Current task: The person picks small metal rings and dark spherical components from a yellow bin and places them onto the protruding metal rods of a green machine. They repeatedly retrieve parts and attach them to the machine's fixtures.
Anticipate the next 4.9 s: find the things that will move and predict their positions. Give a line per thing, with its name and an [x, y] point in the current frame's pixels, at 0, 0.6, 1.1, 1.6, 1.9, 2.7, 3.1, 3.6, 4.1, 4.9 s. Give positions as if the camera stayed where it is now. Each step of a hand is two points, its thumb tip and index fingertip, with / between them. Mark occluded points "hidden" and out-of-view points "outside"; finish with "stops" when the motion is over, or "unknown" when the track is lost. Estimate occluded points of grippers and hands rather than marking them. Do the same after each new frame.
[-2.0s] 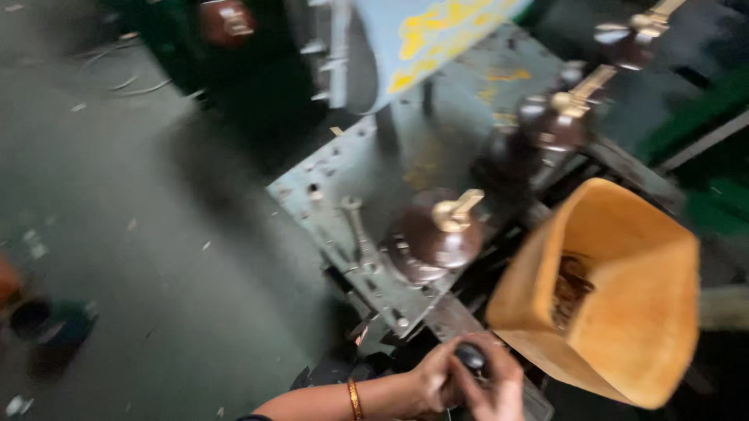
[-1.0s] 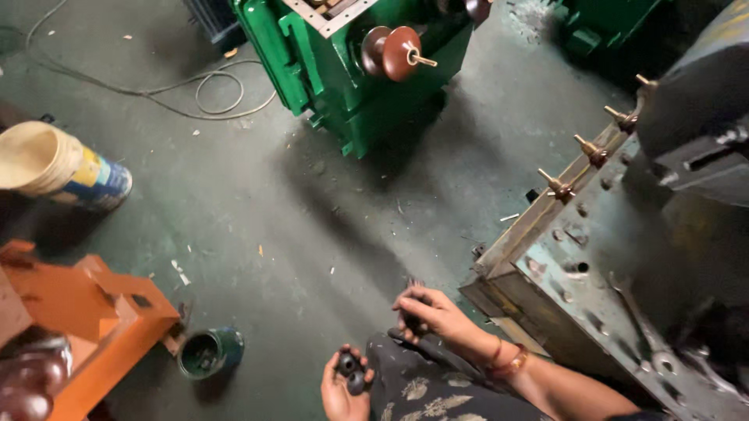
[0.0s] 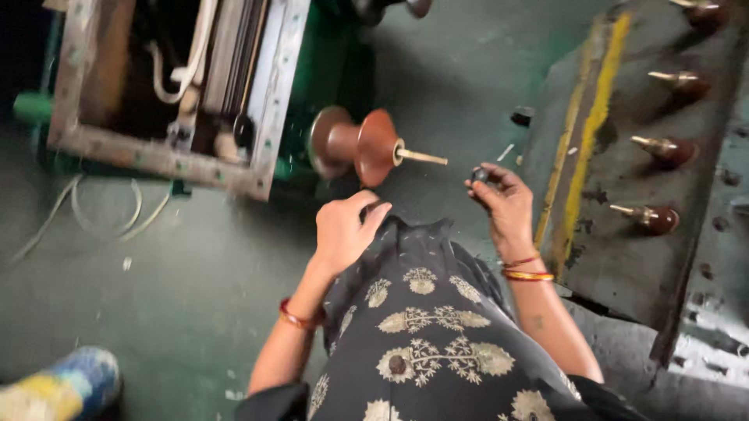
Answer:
black rubber bead: [480, 175] [463, 188] [453, 189] [434, 180] [429, 178] [408, 172] [402, 172] [393, 166] hidden hidden
left hand: [382, 210]/[371, 213] [412, 184]/[411, 183] [410, 193]/[413, 189] [413, 192]/[413, 188] [414, 192]/[421, 169] [392, 174]/[404, 172] [386, 174]/[392, 170] [373, 178]/[388, 161] [365, 187]/[380, 159] [402, 167]/[397, 156]
right hand: [475, 184]/[481, 168] [449, 202]/[463, 185] [440, 207]/[452, 191] [436, 187]/[446, 193] [439, 180]/[440, 198] [433, 175]/[433, 199] [427, 167]/[429, 191] [421, 165]/[420, 179] [441, 160]/[419, 161] [436, 154]/[422, 161]

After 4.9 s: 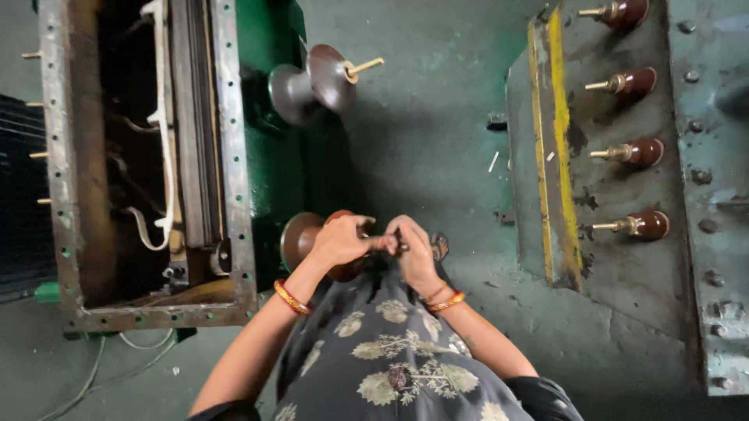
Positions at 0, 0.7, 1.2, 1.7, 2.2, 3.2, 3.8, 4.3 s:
black rubber bead: hidden [492, 184] [490, 128] [386, 68] [372, 71] [352, 81] [339, 73] [339, 73]
left hand: [378, 236]/[372, 225] [423, 184]/[431, 177] [338, 116]/[318, 104] [362, 104]/[362, 102] [364, 111]/[367, 102] [377, 110]/[373, 85] [354, 106]/[341, 103] [382, 74]/[388, 69]
right hand: [402, 224]/[391, 232] [458, 196]/[463, 176] [490, 143]/[477, 135] [391, 101]/[386, 81] [375, 105]/[377, 86] [379, 74]/[387, 96] [372, 75]/[387, 92] [369, 98]/[381, 87]

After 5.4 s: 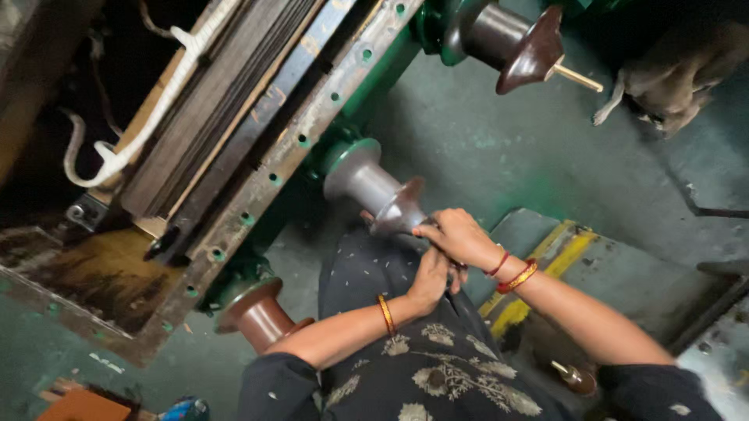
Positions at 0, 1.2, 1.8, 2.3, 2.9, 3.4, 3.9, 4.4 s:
black rubber bead: hidden [576, 194] [600, 99] hidden hidden [545, 63] stops
left hand: [449, 242]/[462, 254] [521, 193]/[526, 183] [522, 114]/[514, 109] [520, 115]/[518, 111] [489, 117]/[510, 101] [497, 96]/[478, 83] [502, 79]/[513, 94] [501, 75]/[501, 95]
right hand: [416, 230]/[432, 231] [536, 199]/[543, 178] [549, 136]/[562, 120] [530, 125]/[532, 129] [521, 128]/[512, 153] [512, 124]/[505, 147] [519, 115]/[508, 128] [549, 87]/[550, 104]

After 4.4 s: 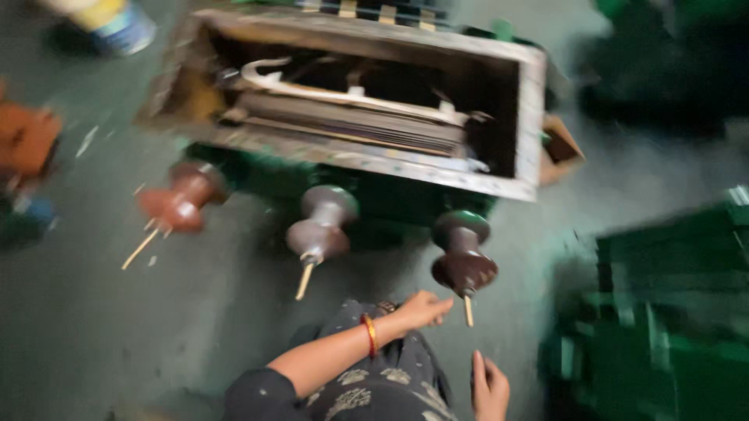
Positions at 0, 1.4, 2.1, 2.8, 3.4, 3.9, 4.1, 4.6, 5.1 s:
left hand: [457, 300]/[449, 315] outside outside outside outside outside outside outside outside
right hand: [475, 346]/[467, 359] outside outside outside outside outside outside outside outside

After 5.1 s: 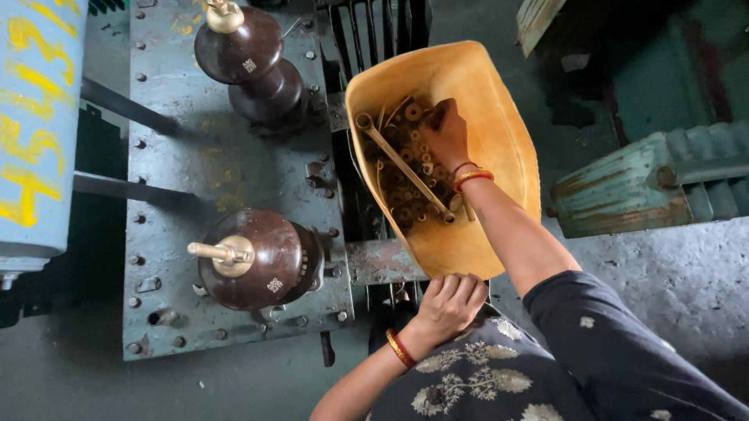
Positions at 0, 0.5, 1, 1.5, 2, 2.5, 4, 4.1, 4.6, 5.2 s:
yellow plastic bin: [445, 158] [453, 155] [450, 159] [448, 159] [460, 109] [438, 131] [420, 149] [418, 148] [435, 151] [452, 146]
handful of brass rings and nuts: hidden hidden hidden hidden [380, 188] [359, 249] hidden hidden [413, 118] hidden
left hand: [475, 292]/[474, 280] [468, 289]/[465, 283] [469, 290]/[468, 283] [468, 293]/[468, 282] [390, 228]/[380, 206] [395, 238]/[372, 241] [426, 270]/[419, 268] [425, 270]/[417, 269] [430, 278]/[425, 277] [435, 277]/[433, 274]
right hand: [416, 110]/[431, 98] [416, 112]/[424, 97] [406, 151]/[423, 147] [408, 143]/[413, 126] [399, 218]/[398, 182] [431, 301]/[429, 237] [412, 149]/[413, 145] [404, 151]/[411, 154] [396, 97]/[386, 110] [437, 177]/[441, 177]

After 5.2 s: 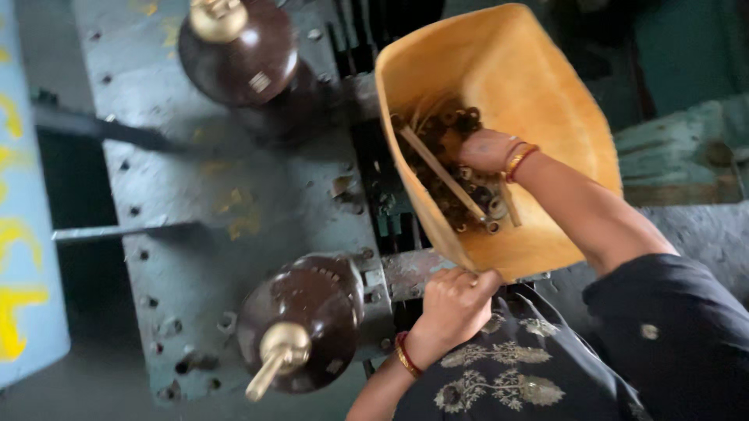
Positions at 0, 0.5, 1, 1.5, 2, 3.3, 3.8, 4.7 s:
yellow plastic bin: [497, 140] [500, 150] [497, 149] [506, 121] [472, 118] [472, 118] hidden hidden
steel wrench: hidden hidden hidden [258, 327] [258, 327] [269, 281] [252, 232] hidden
left hand: [483, 288]/[484, 289] [482, 283]/[484, 282] [482, 291]/[483, 288] [504, 259]/[517, 239] [519, 210]/[498, 167] outside outside outside
right hand: [463, 161]/[466, 159] [450, 146]/[456, 145] [460, 153]/[455, 153] [466, 158]/[457, 156] [476, 135]/[466, 133] [260, 290]/[233, 279] [232, 242]/[250, 237] outside

